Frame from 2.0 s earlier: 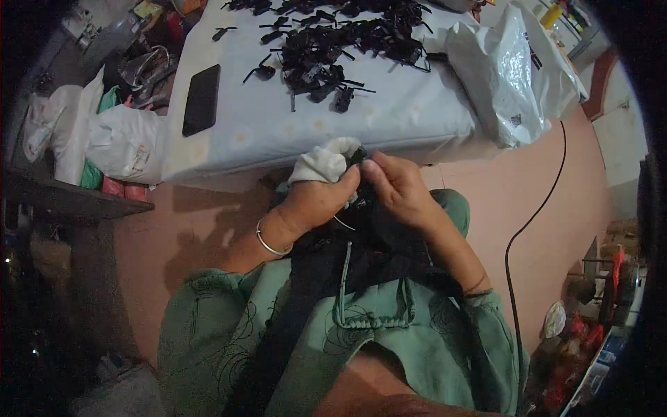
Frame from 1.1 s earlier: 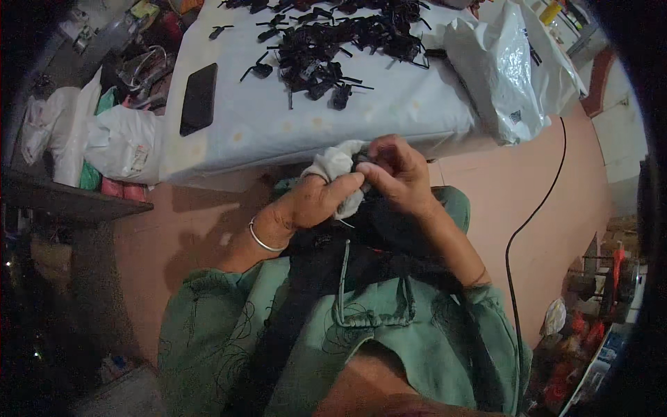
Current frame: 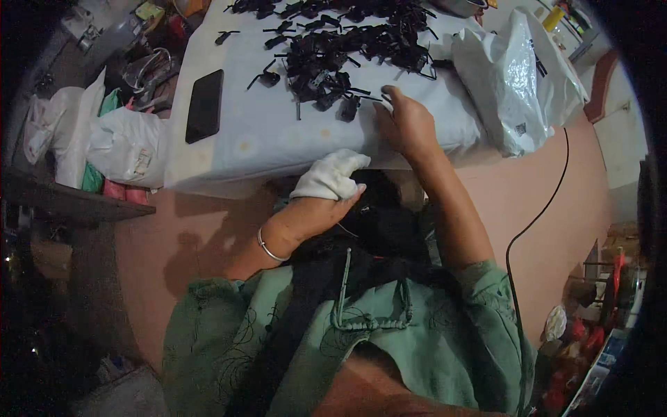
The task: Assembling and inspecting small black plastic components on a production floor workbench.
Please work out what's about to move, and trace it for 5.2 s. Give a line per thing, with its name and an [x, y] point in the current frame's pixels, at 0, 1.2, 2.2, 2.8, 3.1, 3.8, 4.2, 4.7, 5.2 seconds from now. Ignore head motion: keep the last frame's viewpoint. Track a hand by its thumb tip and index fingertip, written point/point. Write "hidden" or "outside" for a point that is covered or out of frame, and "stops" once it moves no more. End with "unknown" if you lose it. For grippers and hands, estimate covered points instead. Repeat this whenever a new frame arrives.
white cloth: [329, 175] [327, 170] [330, 182] [320, 175] [321, 179] [315, 165] [326, 172] stops
small black plastic component: [349, 107] [363, 164] [357, 171] [352, 167] [354, 170] [338, 158] [354, 167] [351, 171] [348, 175]
left hand: [361, 183]/[361, 167] [355, 169]/[358, 150] [358, 181]/[361, 164] [346, 176]/[348, 158] [347, 179]/[348, 161] [342, 163]/[345, 149] [351, 181]/[359, 162] [349, 182]/[359, 167] [343, 185]/[354, 166]
right hand: [380, 106]/[386, 101] [364, 161]/[376, 164] [358, 170]/[354, 183] [360, 175]/[353, 189] [358, 173]/[352, 188] [360, 188]/[359, 182] [358, 178]/[360, 185] [354, 177]/[358, 187] [356, 180]/[359, 194]

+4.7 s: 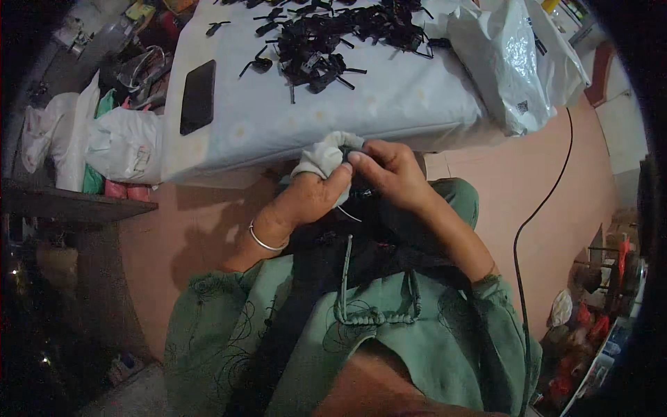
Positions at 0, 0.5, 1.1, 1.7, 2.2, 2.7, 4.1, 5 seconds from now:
white cloth: [323, 157] [321, 157] [306, 149] [328, 155] [321, 156] [323, 149] [310, 146] [322, 155]
small black plastic component: [348, 152] [345, 157] [325, 139] hidden hidden hidden hidden hidden
small black plastic component: [336, 64] [336, 64] [336, 64] [365, 68] [378, 108] [357, 144] [330, 132] [340, 139]
left hand: [347, 164]/[357, 148] [341, 168]/[353, 148] [331, 152]/[342, 137] [350, 160]/[358, 154] [364, 153]/[363, 140] [363, 155]/[363, 139] [333, 141]/[337, 124] [345, 156]/[350, 146]
right hand: [353, 160]/[358, 170] [355, 162]/[359, 177] [363, 131]/[367, 147] [378, 88]/[383, 86] [397, 138]/[403, 135] [368, 137]/[378, 144] [367, 157]/[369, 151] [345, 148]/[345, 161]

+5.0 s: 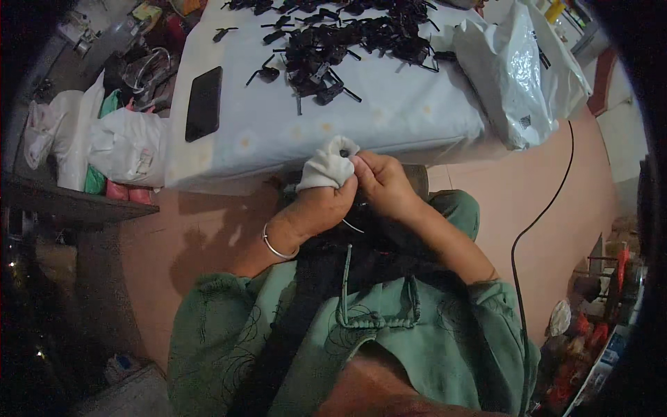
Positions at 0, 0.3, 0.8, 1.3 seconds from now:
white cloth: [327, 168] [324, 170] [307, 154] [324, 163]
small black plastic component: [329, 93] [329, 93] [341, 127] [359, 152]
left hand: [350, 169]/[354, 159] [350, 175]/[347, 174] [339, 148]/[329, 132] [356, 158]/[355, 142]
right hand: [350, 161]/[349, 174] [357, 132]/[362, 136] [371, 142]/[377, 147] [362, 151]/[376, 155]

